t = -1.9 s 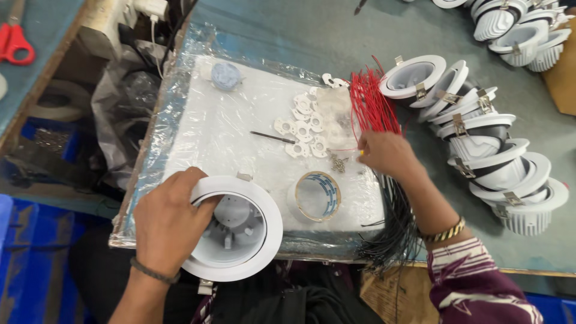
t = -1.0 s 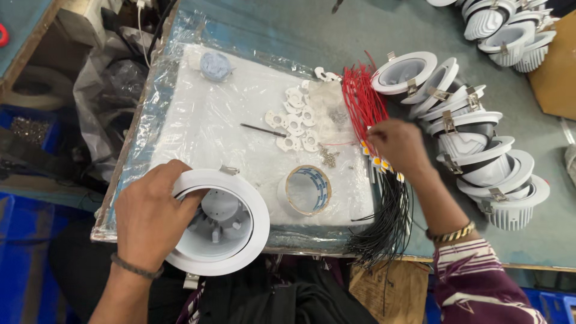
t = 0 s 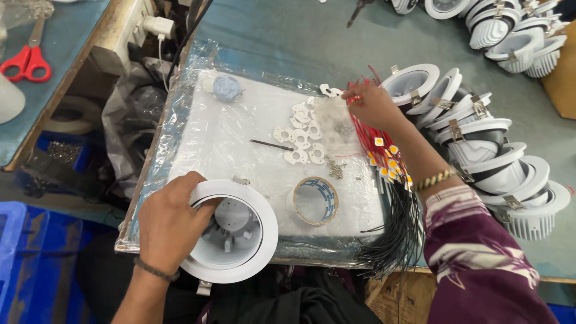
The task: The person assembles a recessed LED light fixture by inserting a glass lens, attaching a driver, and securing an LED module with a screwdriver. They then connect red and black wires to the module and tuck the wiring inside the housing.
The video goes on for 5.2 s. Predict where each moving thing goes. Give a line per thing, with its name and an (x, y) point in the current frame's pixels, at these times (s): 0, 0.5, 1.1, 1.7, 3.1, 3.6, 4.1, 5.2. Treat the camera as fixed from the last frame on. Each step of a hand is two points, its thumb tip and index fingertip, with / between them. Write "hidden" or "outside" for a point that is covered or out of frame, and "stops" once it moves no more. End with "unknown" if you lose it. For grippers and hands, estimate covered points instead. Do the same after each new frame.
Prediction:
small translucent plastic bag of screws: (337, 124) (346, 146) (347, 137) (351, 128) stops
small pile of screws: (335, 169) (335, 169) (335, 169) (335, 169) (335, 169) (334, 178) (333, 181) (318, 175)
left hand: (220, 199)/(204, 192) (223, 204)/(210, 192) (231, 206)/(214, 197) (225, 206)/(210, 199) (224, 206)/(208, 201) (223, 206)/(207, 200) (217, 209)/(204, 200) (216, 200)/(207, 192)
right hand: (349, 105)/(343, 96) (345, 132)/(343, 120) (366, 122)/(356, 102) (349, 177)/(355, 168) (347, 176)/(345, 161) (345, 181)/(337, 169) (345, 196)/(331, 173) (332, 187)/(316, 179)

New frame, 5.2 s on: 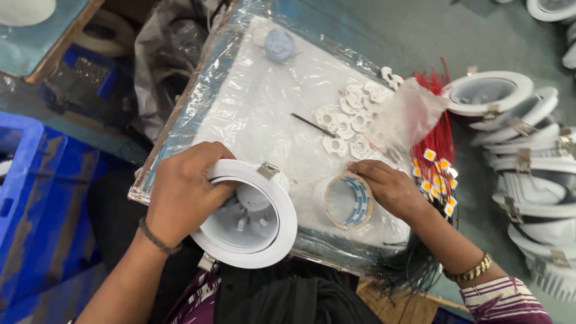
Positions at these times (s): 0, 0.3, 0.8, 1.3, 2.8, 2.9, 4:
white round downlight housing: (243, 213) (252, 212) (250, 218) (243, 216) (344, 195) (351, 199) (319, 211)
small pile of screws: (351, 167) (305, 146) (270, 135) stops
left hand: (240, 176)/(232, 164) (238, 174)/(233, 158) (237, 178)/(234, 166) (236, 184)/(231, 169) (361, 212)/(373, 190) (368, 209)/(373, 184) (320, 231)/(321, 196)
right hand: (365, 187)/(350, 173) (326, 157)/(303, 146) (311, 132)/(285, 126) (364, 184)/(360, 180) (422, 213)/(410, 186) (429, 216)/(411, 183) (454, 270)/(454, 227)

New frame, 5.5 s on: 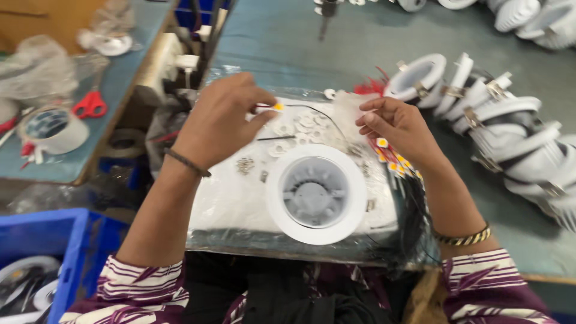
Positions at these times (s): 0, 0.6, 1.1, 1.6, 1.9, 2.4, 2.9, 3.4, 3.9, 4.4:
LED chip with red and black wires: (278, 107) (238, 91) (251, 95) (251, 99) (254, 110) (252, 106) (251, 105) (220, 87) (198, 78) (212, 80)
white plastic LED holder ring: hidden (282, 120) (251, 92) (252, 96) (255, 107) (253, 104) (251, 104) (219, 85) (197, 76) (211, 80)
thin paste applicator stick: hidden hidden hidden hidden hidden hidden hidden hidden (237, 93) (229, 83)
left hand: (271, 113)/(268, 105) (232, 84)/(236, 92) (248, 89)/(250, 95) (252, 98)/(254, 103) (255, 107)/(254, 116) (251, 105)/(251, 111) (250, 105)/(250, 111) (217, 85)/(220, 87) (195, 75)/(200, 81) (208, 80)/(213, 85)
right hand: (367, 115)/(361, 110) (274, 132)/(273, 113) (252, 89)/(243, 78) (241, 90)/(238, 83) (244, 105)/(238, 95) (244, 101)/(238, 87) (242, 99)/(238, 88) (240, 75)/(239, 69) (241, 92)/(239, 91) (223, 71)/(227, 73)

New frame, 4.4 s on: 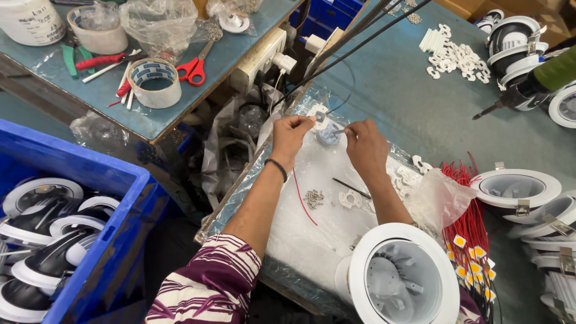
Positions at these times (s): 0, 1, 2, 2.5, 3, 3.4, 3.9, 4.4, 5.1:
LED chip with red and black wires: (320, 116) (321, 117) (319, 116) (314, 113) (318, 122) (324, 126) (324, 131) stops
white plastic LED holder ring: (319, 115) (320, 116) (318, 115) (313, 112) (317, 120) (322, 124) (324, 130) stops
thin paste applicator stick: (339, 131) (339, 138) (333, 142) (330, 142) (340, 127) (337, 129) (332, 133) stops
right hand: (341, 118)/(343, 121) (339, 138)/(341, 140) (330, 136)/(334, 145) (329, 129)/(326, 139) (343, 126)/(344, 115) (337, 122)/(340, 110) (333, 133)/(332, 124) (330, 135)/(328, 125) (338, 130)/(333, 123)

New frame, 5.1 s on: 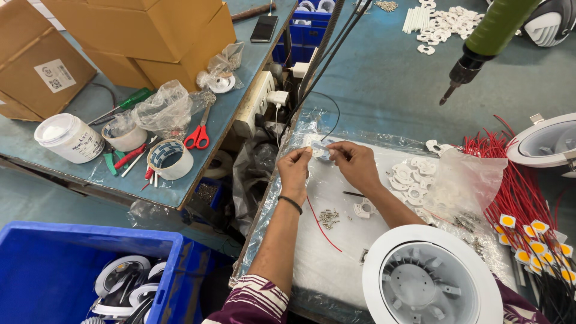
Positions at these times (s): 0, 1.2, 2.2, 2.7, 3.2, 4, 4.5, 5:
LED chip with red and black wires: (318, 150) (310, 142) (423, 258) outside (440, 319) (431, 314) stops
white plastic LED holder ring: (317, 148) (310, 141) (426, 256) outside (443, 323) (436, 317) stops
left hand: (312, 144)/(315, 145) (307, 139)/(310, 141) (393, 265)/(391, 256) outside outside outside outside outside/(425, 320)
right hand: (327, 146)/(322, 140) (336, 142)/(335, 140) (488, 303)/(469, 243) outside outside/(461, 319) outside/(475, 323) outside outside

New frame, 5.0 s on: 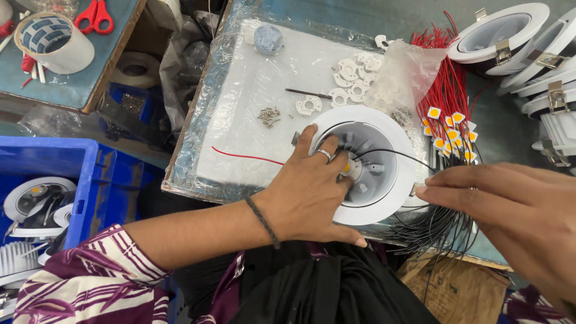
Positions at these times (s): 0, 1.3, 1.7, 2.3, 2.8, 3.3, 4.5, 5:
left hand: (361, 247)/(341, 176) (353, 235)/(337, 176) (352, 232)/(343, 172) (357, 228)/(340, 172) (360, 226)/(337, 171) (361, 223)/(338, 168) (358, 220)/(333, 178) (356, 218)/(329, 180)
right hand: (473, 212)/(426, 185) (452, 178)/(441, 163) (413, 153)/(415, 151) (402, 152)/(402, 149) (411, 154)/(413, 146) (428, 141)/(430, 137) (363, 163)/(364, 158) outside

